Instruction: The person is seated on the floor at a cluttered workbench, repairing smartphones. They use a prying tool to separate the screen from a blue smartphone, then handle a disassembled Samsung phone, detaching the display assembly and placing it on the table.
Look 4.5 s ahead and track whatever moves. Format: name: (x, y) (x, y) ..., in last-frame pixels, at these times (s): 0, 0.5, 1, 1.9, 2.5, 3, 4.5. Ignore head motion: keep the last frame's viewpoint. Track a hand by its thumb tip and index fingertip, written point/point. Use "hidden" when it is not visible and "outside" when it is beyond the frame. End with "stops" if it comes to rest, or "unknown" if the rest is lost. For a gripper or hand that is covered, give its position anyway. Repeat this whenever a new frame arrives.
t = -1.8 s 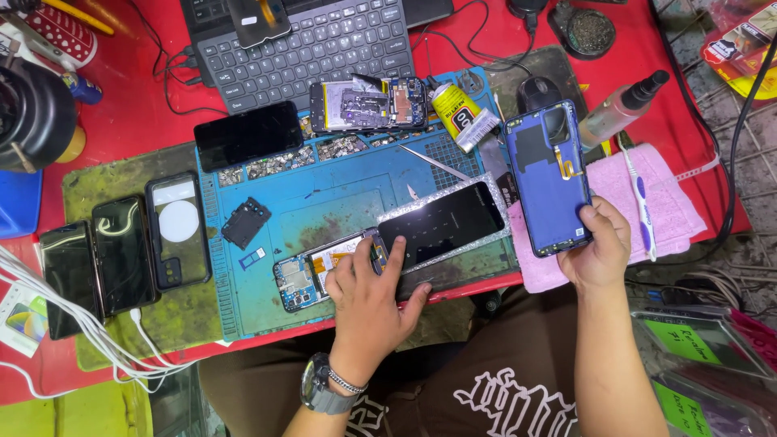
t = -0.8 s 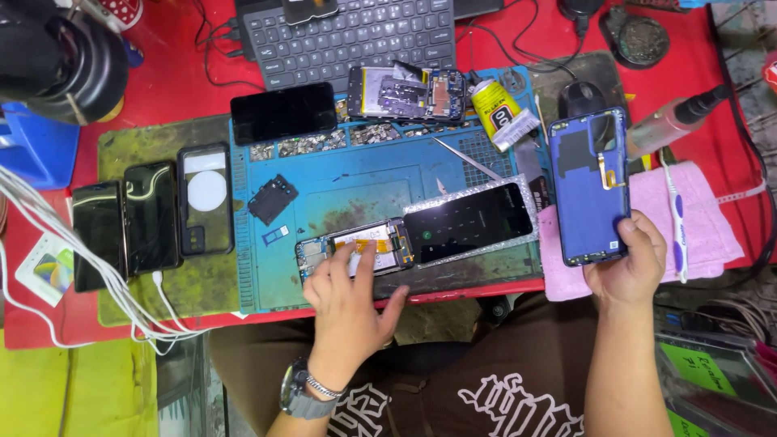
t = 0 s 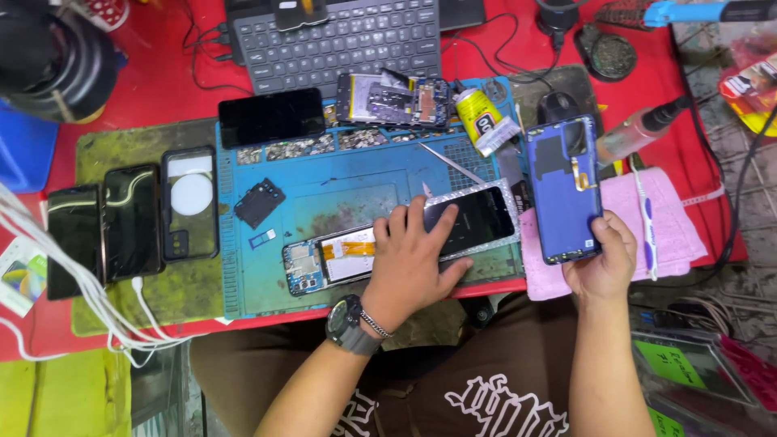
left hand: (468, 262)/(451, 207) (474, 274)/(462, 227) (469, 268)/(446, 215) (461, 270)/(435, 218) (462, 291)/(438, 240) (455, 277)/(427, 227) (295, 274)/(302, 257)
right hand: (596, 222)/(592, 235) (598, 223)/(590, 231) (599, 222)/(591, 229) (599, 222)/(591, 232) (600, 223)/(592, 232) (599, 224)/(592, 233) (601, 221)/(606, 247)

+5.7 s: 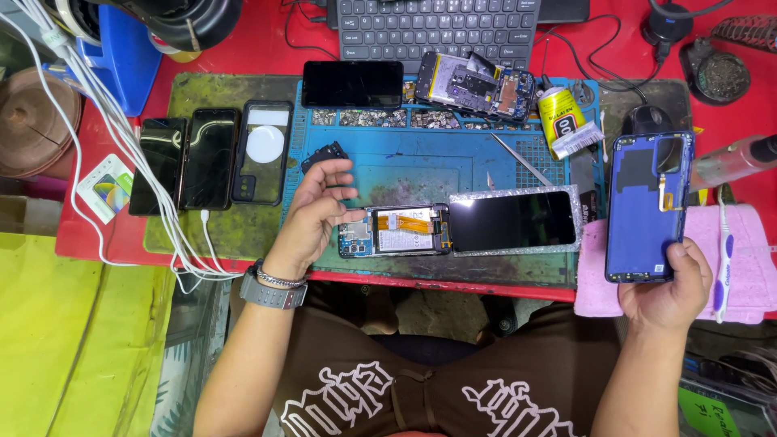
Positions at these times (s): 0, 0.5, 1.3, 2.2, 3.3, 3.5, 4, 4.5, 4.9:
left hand: (343, 199)/(350, 167) (341, 212)/(355, 172) (332, 202)/(350, 167) (339, 196)/(361, 166) (312, 181)/(342, 162) (319, 184)/(348, 162) (310, 181)/(340, 163) stops

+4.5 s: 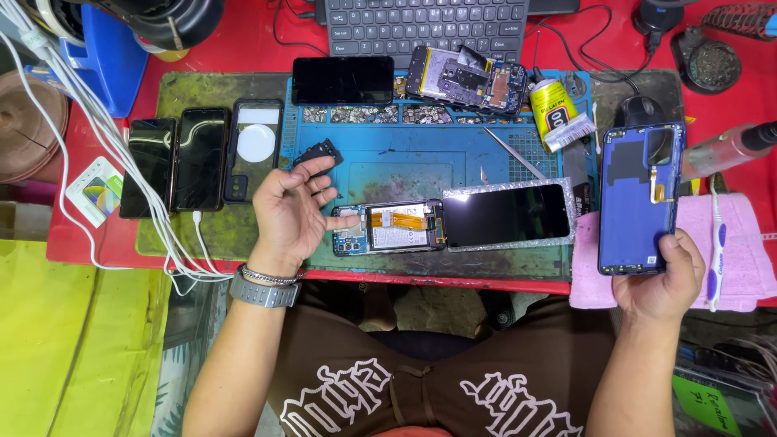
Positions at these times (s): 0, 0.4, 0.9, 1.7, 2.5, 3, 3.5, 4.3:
blue phone back cover: (640, 199) (640, 198) (633, 202) (612, 224) stops
opened phone body with white battery: (387, 227) (387, 227) (387, 227) (379, 231) (379, 244) stops
thin metal prying tool: (515, 154) (515, 154) (515, 154) (498, 156) (391, 249) (360, 261) stops
left hand: (299, 179)/(331, 161) (299, 181)/(331, 163) (339, 233)/(342, 213) (349, 260)/(344, 213) (357, 281)/(344, 244) (360, 284)/(348, 256) stops
right hand: (665, 239)/(665, 266) (666, 238)/(666, 265) (662, 240)/(657, 257) (539, 179)/(540, 161) (418, 261)/(414, 262) (382, 287)/(387, 300) (372, 286)/(375, 303) (369, 285)/(372, 299)

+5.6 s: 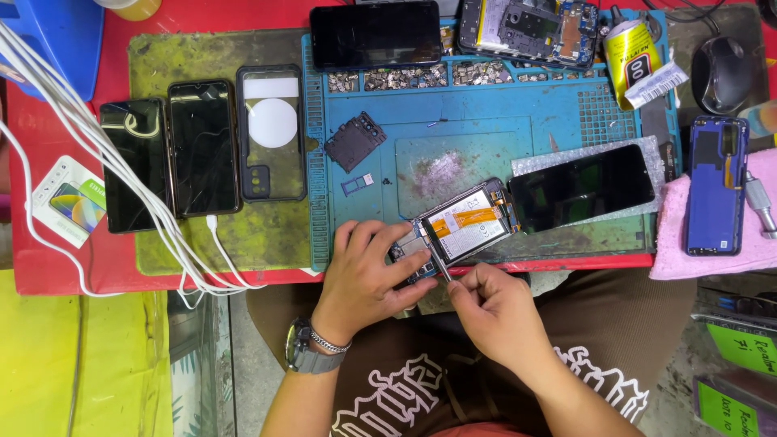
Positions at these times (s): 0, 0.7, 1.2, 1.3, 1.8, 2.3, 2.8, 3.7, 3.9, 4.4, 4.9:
black display panel with flex cable: (582, 188) (582, 188) (582, 188) (582, 188) (582, 188) (582, 188) (582, 188) (688, 241) (674, 259) (603, 314) (591, 337)
opened phone body with white battery: (453, 229) (452, 229) (453, 228) (454, 228) (457, 230) (450, 235) (492, 221) (457, 241) stops
thin metal prying tool: (439, 262) (437, 263) (440, 256) (446, 251) (485, 236) (577, 254) outside outside stops
left hand: (435, 280)/(424, 256) (435, 279)/(424, 255) (437, 281)/(424, 255) (438, 282)/(424, 253) (436, 281)/(426, 245) (428, 281)/(423, 241) (500, 254)/(500, 197) (394, 353)/(385, 314) (440, 331)/(448, 304) (472, 282)/(490, 265) (506, 311)/(510, 304)
right hand: (454, 284)/(467, 306) (446, 289)/(455, 303) (448, 280)/(452, 286) (456, 277)/(458, 281) (490, 259)/(487, 260) (592, 280)/(585, 273) outside (741, 283)/(637, 216) (752, 267)/(612, 247) (640, 277)/(551, 298) (613, 299)/(529, 322)

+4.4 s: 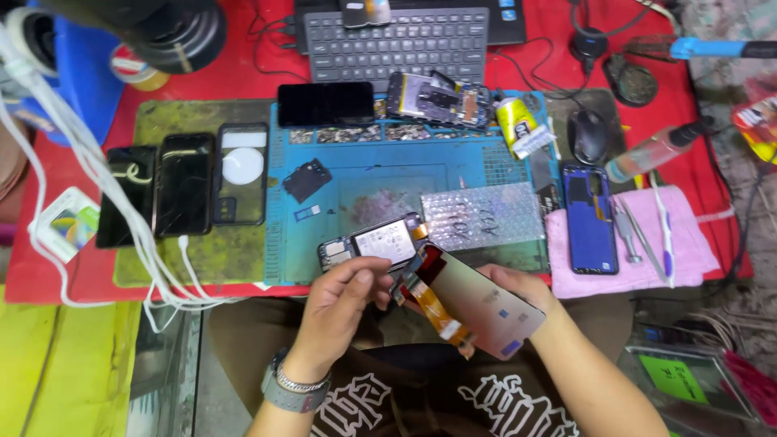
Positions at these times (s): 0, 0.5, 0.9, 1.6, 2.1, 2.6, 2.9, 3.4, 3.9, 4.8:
black display panel with flex cable: (471, 302) (459, 318) (454, 321) (445, 320) (449, 305) (451, 320) (463, 373) (530, 298) (559, 215) (476, 221)
bubble wrap sleeve: (482, 216) (482, 216) (482, 216) (482, 216) (482, 216) (482, 216) (482, 216) (482, 216) (482, 216) (451, 220)
left hand: (368, 274)/(389, 266) (391, 296)/(399, 294) (393, 297)/(390, 301) (397, 307)/(392, 311) (415, 301)/(407, 304) (413, 317)/(414, 315) (412, 350)/(413, 350) (364, 286)/(364, 262) (305, 249)/(301, 243) (295, 244)/(294, 246)
right hand: (499, 274)/(444, 298) (478, 290)/(427, 318) (469, 293)/(428, 324) (482, 310)/(452, 306) (453, 336)/(442, 270) (455, 354)/(436, 291) (473, 343)/(427, 359) (576, 316)/(522, 259) (564, 248)/(550, 206) (485, 252)/(471, 216)

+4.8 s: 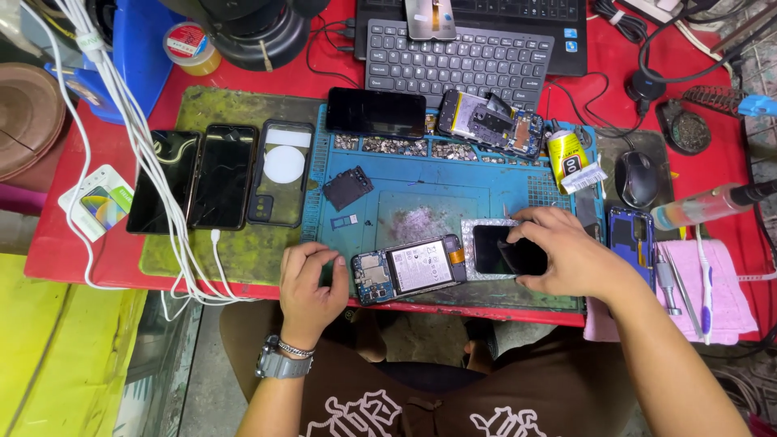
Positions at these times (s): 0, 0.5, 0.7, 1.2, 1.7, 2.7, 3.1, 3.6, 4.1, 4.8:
black display panel with flex cable: (516, 250) (531, 227) (517, 195) (482, 190) (485, 187) stops
bubble wrap sleeve: (498, 249) (510, 220) (493, 189) (468, 187) (472, 185) (490, 188) stops
yellow glue tube: (571, 160) (571, 160) (571, 160) (571, 160) (571, 160) (573, 157) (580, 153) (598, 145) (589, 154) (589, 154)
left hand: (338, 254)/(337, 255) (336, 258)/(336, 255) (337, 256)/(337, 256) (337, 256)/(338, 259) (339, 259)/(338, 256) (343, 259)/(339, 258) (344, 259)/(341, 257) (344, 259)/(341, 258) (345, 259)/(342, 257) (393, 315)/(380, 262)
right hand: (523, 283)/(512, 244) (532, 257)/(525, 218) (516, 228)/(513, 185) (488, 221)/(482, 182) (501, 216)/(483, 182) (560, 199)/(572, 170) (574, 191)/(585, 170) (601, 176)/(613, 155) (599, 199)/(610, 171) (515, 335)/(512, 326)

